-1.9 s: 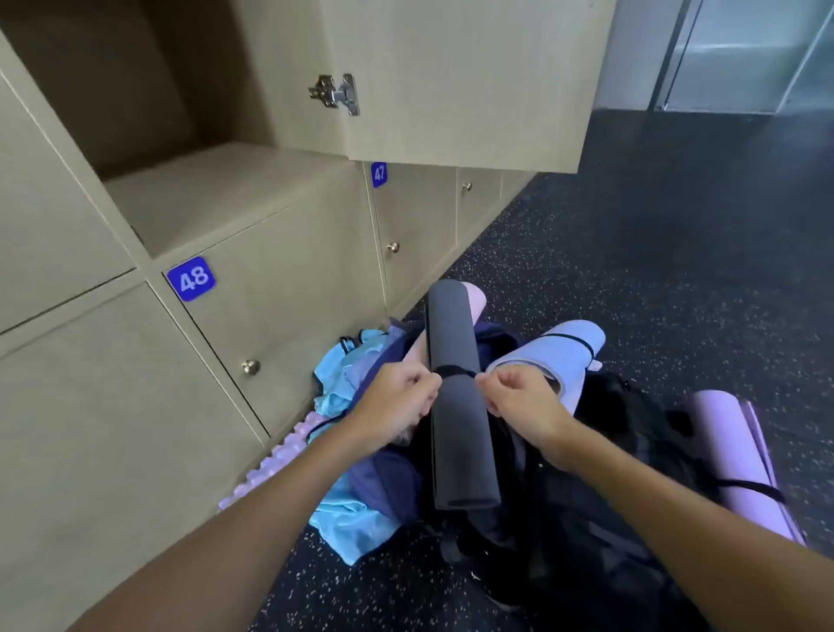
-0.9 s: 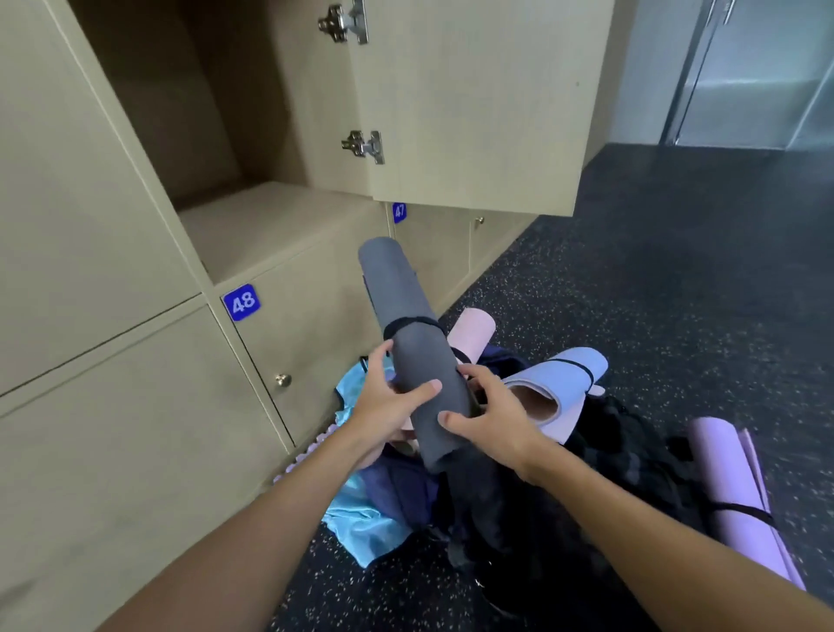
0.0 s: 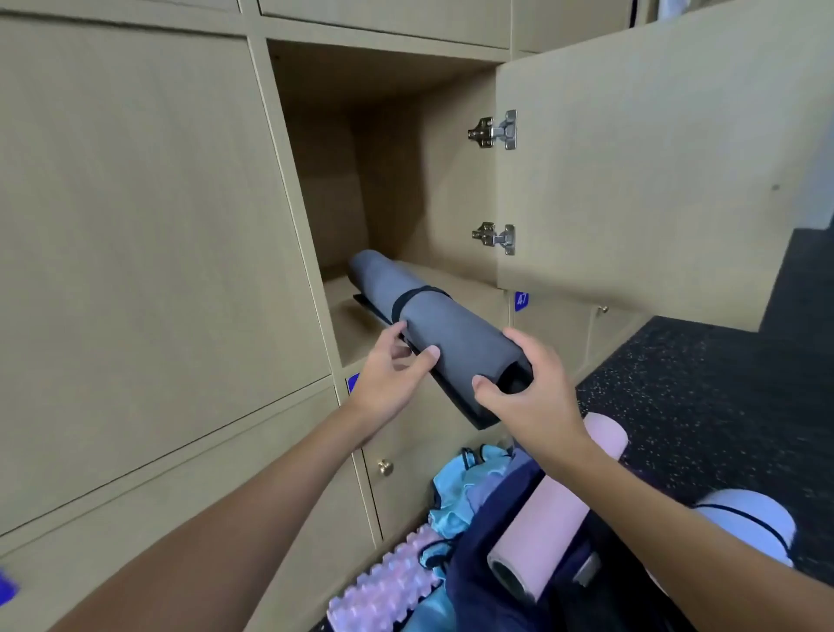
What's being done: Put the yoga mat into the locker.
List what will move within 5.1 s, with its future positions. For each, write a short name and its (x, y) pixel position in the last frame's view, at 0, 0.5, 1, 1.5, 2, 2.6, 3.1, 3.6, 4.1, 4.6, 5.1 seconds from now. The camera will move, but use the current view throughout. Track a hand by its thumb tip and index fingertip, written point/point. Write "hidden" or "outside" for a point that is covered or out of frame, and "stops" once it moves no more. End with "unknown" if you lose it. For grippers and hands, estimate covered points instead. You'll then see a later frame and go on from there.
dark gray rolled yoga mat: (434, 323) (371, 301) (345, 305) (335, 306) (333, 307) (324, 303) (327, 304) (322, 295) stops
pink rolled yoga mat: (550, 515) (550, 515) (550, 515) (550, 515) (550, 515) (550, 515) (550, 515) (550, 515) (559, 497) (561, 498) (530, 419)
left hand: (440, 345)/(412, 319) (333, 350)/(317, 279) (324, 352)/(305, 276) (326, 350)/(304, 276) (329, 350)/(306, 276) (329, 350)/(306, 276) (329, 353)/(306, 277) (337, 347)/(347, 307) (526, 532)/(514, 506) (538, 558)/(528, 502) (529, 470)/(508, 426)
right hand: (477, 378)/(501, 328) (395, 334)/(418, 300) (350, 327)/(368, 290) (323, 336)/(332, 289) (332, 336)/(323, 288) (312, 327)/(308, 286) (328, 302)/(317, 289) (374, 333)/(367, 316) (551, 522)/(560, 502) (538, 544)/(565, 523) (525, 449)/(543, 422)

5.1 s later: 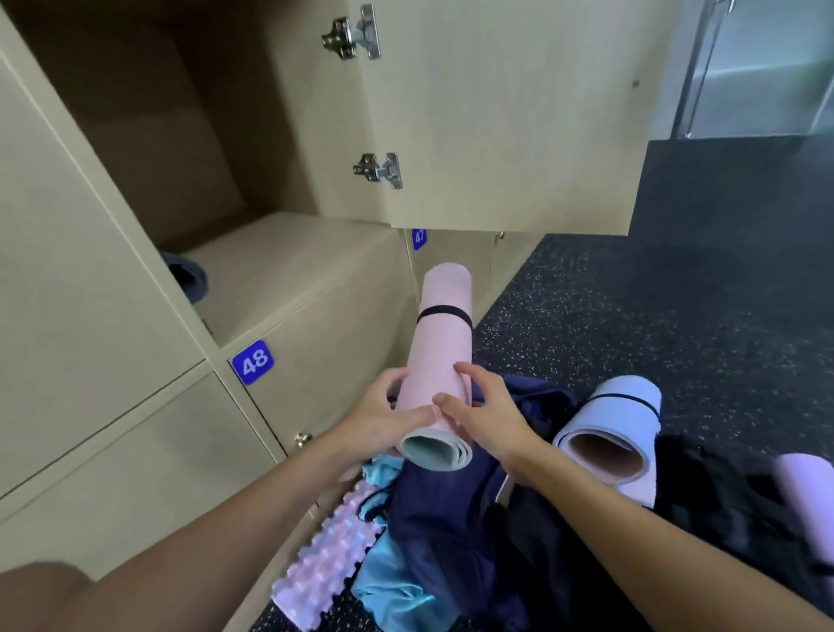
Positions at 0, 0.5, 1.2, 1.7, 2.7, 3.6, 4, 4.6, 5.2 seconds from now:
pink rolled yoga mat: (440, 358) (338, 235) (275, 227) (258, 236) (207, 245) (192, 244) stops
left hand: (442, 412)/(418, 371) (363, 303)/(335, 259) (287, 284)/(275, 265) (291, 303)/(280, 302) (291, 309)/(261, 326) (294, 310)/(259, 321) (294, 308)/(264, 320) (403, 341)/(396, 328) (600, 448)/(591, 427)
right hand: (436, 391)/(451, 360) (380, 288)/(380, 250) (329, 269)/(315, 228) (324, 262)/(301, 228) (239, 252)/(228, 234) (223, 242)/(218, 229) (235, 250)/(228, 231) (463, 336)/(456, 334) (599, 428)/(652, 429)

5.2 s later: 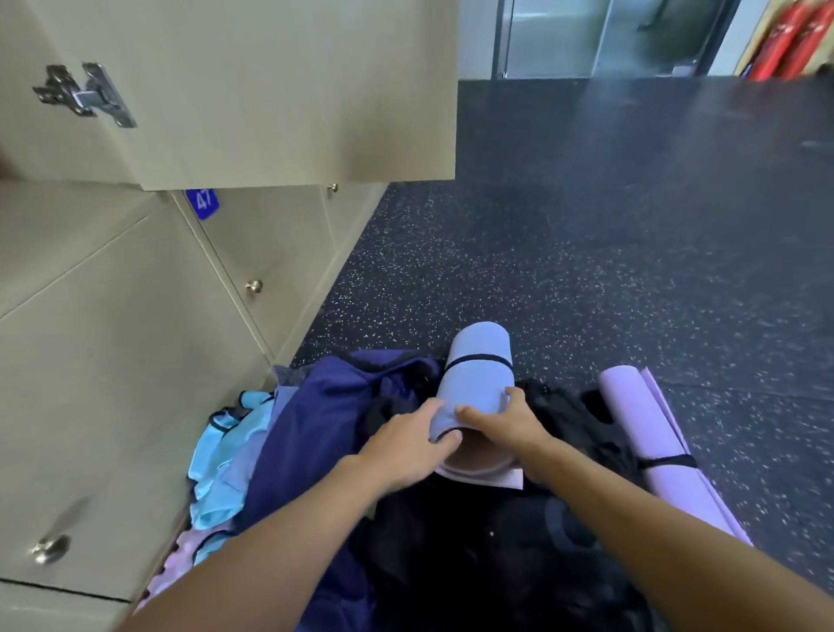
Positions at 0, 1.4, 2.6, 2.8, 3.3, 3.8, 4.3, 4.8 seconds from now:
light blue rolled yoga mat: (476, 391) (33, 236) outside outside outside outside outside outside
left hand: (458, 432)/(448, 406) outside outside outside outside outside outside outside
right hand: (455, 407)/(505, 388) (118, 308)/(178, 265) outside outside outside outside outside outside

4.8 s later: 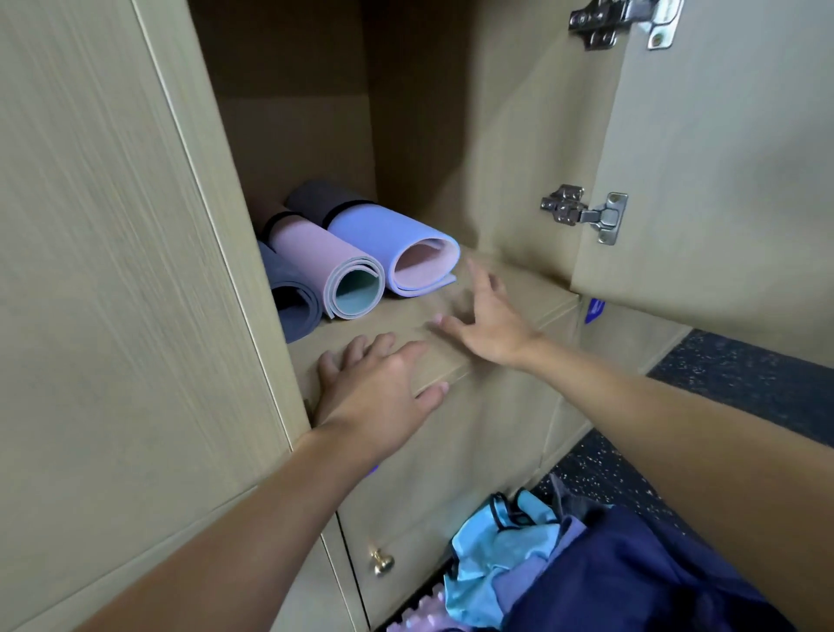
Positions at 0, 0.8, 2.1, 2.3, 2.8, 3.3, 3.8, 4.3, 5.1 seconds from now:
purple rolled yoga mat: hidden hidden hidden hidden outside (653, 489) (648, 305) (549, 263) (502, 239)
left hand: (443, 377)/(424, 344) outside outside outside outside (567, 489)/(668, 402) (543, 349)/(551, 267) (485, 354)/(490, 318) (488, 351)/(492, 318)
right hand: (432, 316)/(466, 258) outside unknown

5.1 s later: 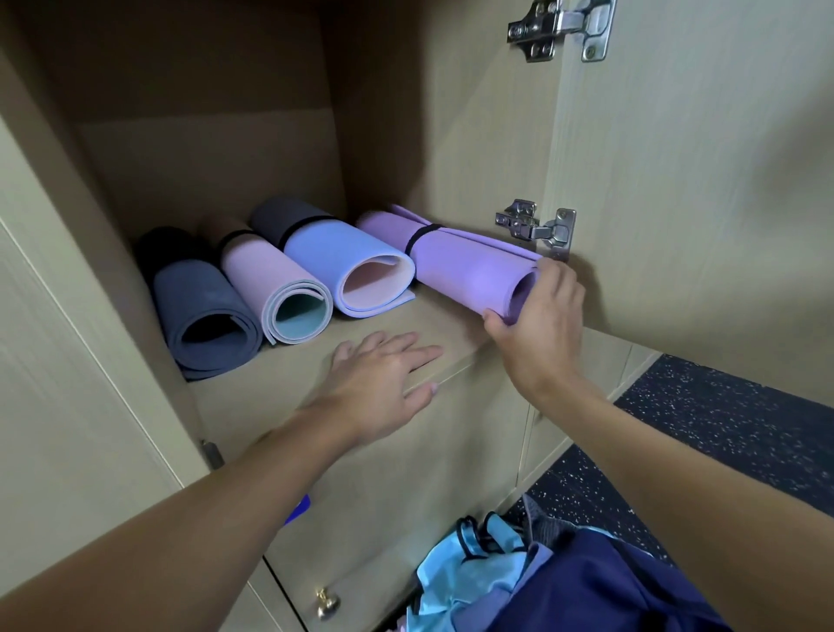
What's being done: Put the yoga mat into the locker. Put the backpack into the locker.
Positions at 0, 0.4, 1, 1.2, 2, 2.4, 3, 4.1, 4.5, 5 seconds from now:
purple rolled yoga mat: (450, 258) (433, 250) (407, 240) (406, 237) (423, 242) stops
black backpack: outside outside outside outside outside outside outside outside outside (505, 427)
left hand: (433, 378)/(441, 341) (435, 377)/(441, 340) (437, 376)/(442, 335) (437, 377)/(440, 336) (450, 407)/(452, 363) outside outside outside outside (393, 347)/(344, 204)
right hand: (491, 311)/(536, 267) (451, 304)/(473, 260) (434, 300)/(435, 248) (432, 294)/(434, 240) (523, 435)/(522, 385) outside outside outside outside (652, 317)/(739, 111)

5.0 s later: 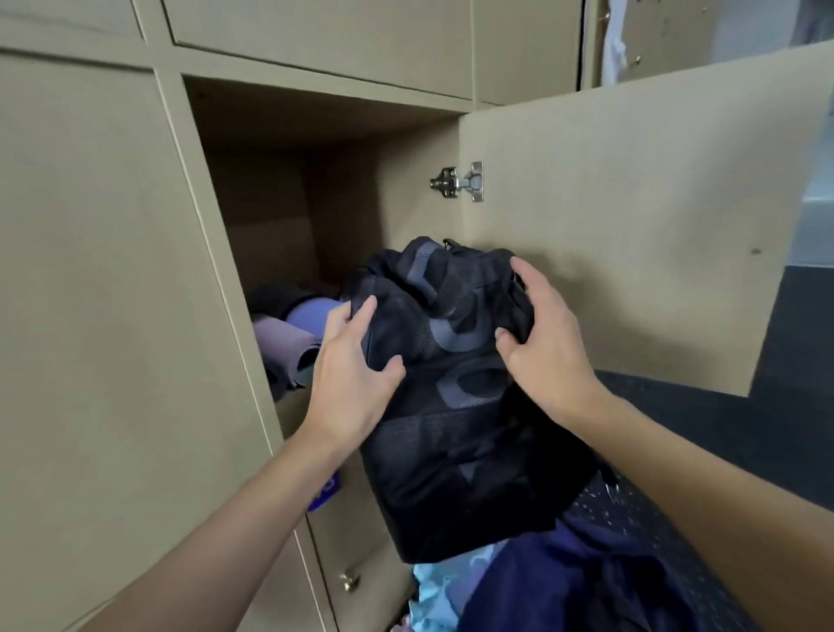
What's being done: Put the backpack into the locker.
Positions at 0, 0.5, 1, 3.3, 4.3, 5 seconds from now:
black backpack: (456, 397) (392, 302) (346, 317) (311, 289) (340, 293) (324, 272)
left hand: (398, 353)/(369, 292) (332, 279)/(295, 229) (381, 335)/(338, 304) (305, 349)/(277, 290) (332, 360)/(315, 298) (336, 311)/(301, 247)
right hand: (502, 326)/(511, 253) (412, 242)/(411, 185) (341, 294)/(335, 278) (310, 297)/(333, 243) (359, 380)/(337, 301) (341, 305)/(323, 258)

